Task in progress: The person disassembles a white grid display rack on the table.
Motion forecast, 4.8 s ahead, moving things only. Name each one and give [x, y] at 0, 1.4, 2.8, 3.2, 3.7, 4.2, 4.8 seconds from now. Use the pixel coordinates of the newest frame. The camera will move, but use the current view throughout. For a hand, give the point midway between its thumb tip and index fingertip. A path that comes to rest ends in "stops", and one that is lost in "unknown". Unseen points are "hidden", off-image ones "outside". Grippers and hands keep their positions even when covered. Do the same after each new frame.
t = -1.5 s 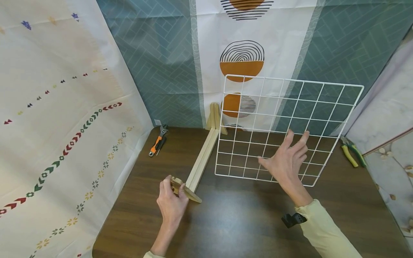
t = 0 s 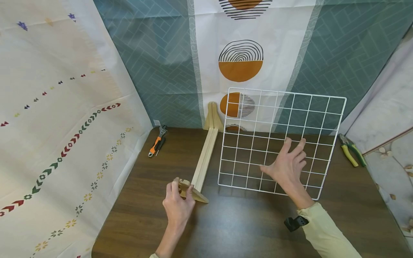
white wire grid panel: [276, 143] [277, 152] [271, 158] [268, 160] [269, 162] [268, 165] [267, 166]
left hand: [183, 183] [189, 183] [192, 182] stops
right hand: [273, 152] [275, 158] [268, 163] [267, 165] [266, 167] stops

